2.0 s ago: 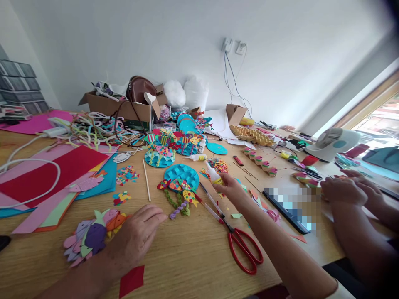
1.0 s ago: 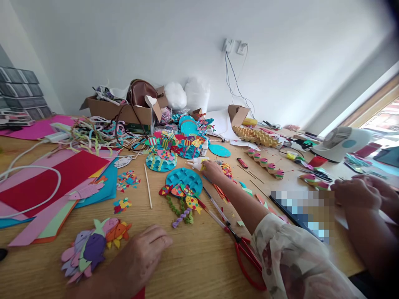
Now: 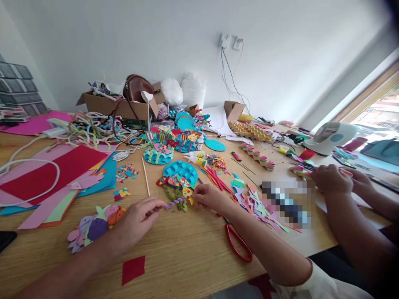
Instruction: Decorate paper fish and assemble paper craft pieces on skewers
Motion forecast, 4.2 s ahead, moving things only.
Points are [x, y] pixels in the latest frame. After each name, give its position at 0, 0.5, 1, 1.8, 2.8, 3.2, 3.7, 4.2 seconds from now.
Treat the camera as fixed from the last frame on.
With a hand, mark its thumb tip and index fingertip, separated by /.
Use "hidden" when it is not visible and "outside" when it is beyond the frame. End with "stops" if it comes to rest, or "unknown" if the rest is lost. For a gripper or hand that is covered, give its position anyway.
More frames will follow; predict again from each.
bunch of decorated paper fish on skewers: [179, 194] [179, 194] [178, 191] [172, 194] [172, 193] [173, 195] [190, 190] [206, 188]
left hand: [156, 212]/[168, 208] [167, 206]/[171, 207] [172, 208]/[174, 210] [171, 206]/[165, 211] [176, 198]/[174, 195] [178, 200]/[174, 197] [189, 211]/[190, 195] [119, 168]/[121, 164]
right hand: [194, 197]/[196, 201] [189, 197]/[190, 192] [189, 193]/[183, 184] [186, 196]/[188, 198] [168, 198]/[175, 194] [171, 201]/[176, 196] [184, 203]/[184, 199] [204, 197]/[208, 200]

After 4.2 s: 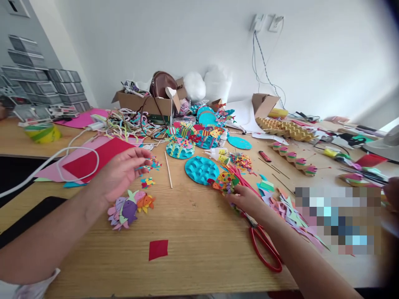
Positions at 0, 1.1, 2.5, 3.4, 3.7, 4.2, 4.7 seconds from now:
light green paper fish: [132, 197] [132, 197] [132, 197] [132, 197] [132, 197] [122, 204] [127, 194]
dark purple paper fish: [129, 210] [129, 210] [119, 195] [119, 180] stops
left hand: [149, 158]/[150, 155] [136, 174]/[138, 172] [122, 197]/[124, 199] [127, 179]/[129, 169] [127, 180]/[128, 171] stops
right hand: [227, 196]/[231, 199] [229, 189]/[235, 192] [168, 221]/[165, 218] [132, 200]/[127, 195] [132, 201]/[130, 195] [131, 204]/[133, 198] [140, 194]/[145, 192]

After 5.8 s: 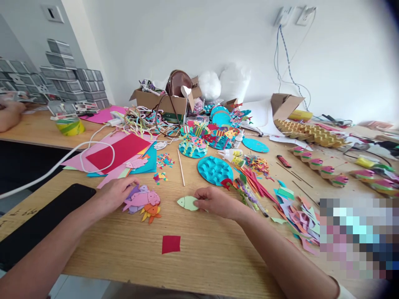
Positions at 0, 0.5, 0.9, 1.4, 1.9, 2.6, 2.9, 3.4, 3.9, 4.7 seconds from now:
bunch of decorated paper fish on skewers: [245, 193] [245, 193] [245, 193] [245, 193] [238, 185] [246, 161] [224, 160] [232, 166] [229, 164] [229, 164]
light green paper fish: [188, 203] [189, 201] [189, 204] [195, 207] stops
dark purple paper fish: [132, 194] [134, 196] [131, 200] [128, 206] stops
left hand: [135, 184]/[138, 188] [139, 193]/[144, 187] [159, 199]/[165, 197] [177, 224]/[191, 213] [218, 236]/[228, 229] [202, 223]/[210, 231] [197, 217]/[208, 225] [196, 207]/[205, 213] [186, 200]/[190, 197] [186, 211]/[194, 211]
right hand: [196, 204]/[198, 209] [197, 205]/[195, 205] [197, 206]/[193, 206] [223, 198]/[223, 202] [235, 193]/[243, 190] [248, 169]/[247, 171] [229, 166]/[228, 164] [241, 171]/[242, 169] [262, 205]/[259, 211] [256, 212]/[252, 215]

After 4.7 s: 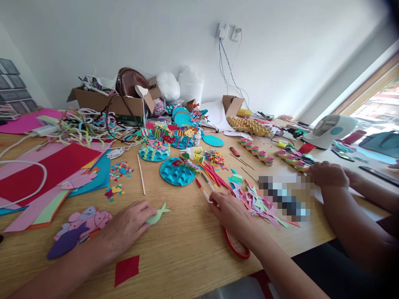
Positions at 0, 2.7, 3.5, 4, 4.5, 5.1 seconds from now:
white glue bottle with green label: hidden [208, 126] [168, 192] [181, 206] [181, 189] [168, 199]
left hand: [147, 222]/[157, 219] [148, 226]/[158, 223] [171, 195]/[174, 186] [168, 198]/[179, 197] [125, 211]/[144, 213] [144, 229]/[154, 228]
right hand: [213, 203]/[211, 207] [203, 131]/[205, 130] [169, 206]/[166, 196] [172, 213]/[176, 192] [175, 189]/[177, 186] [158, 206]/[165, 202]

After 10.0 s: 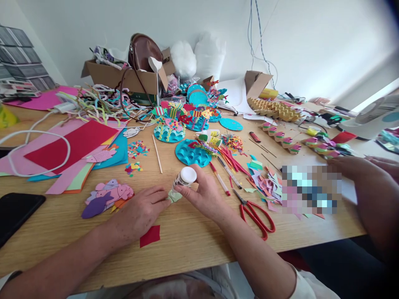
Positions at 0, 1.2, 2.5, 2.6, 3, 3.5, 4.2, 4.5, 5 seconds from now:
white glue bottle with green label: [185, 179] [184, 180] [192, 175] [191, 176] [194, 175] [192, 176] [191, 178] [190, 181] [186, 183]
right hand: [174, 186]/[183, 182] [173, 187]/[182, 184] [181, 181]/[192, 181] [180, 182]/[191, 181] [181, 181]/[190, 181] [181, 183]/[189, 182] [181, 184]/[190, 183] [178, 187]/[188, 186] [175, 192]/[185, 187]

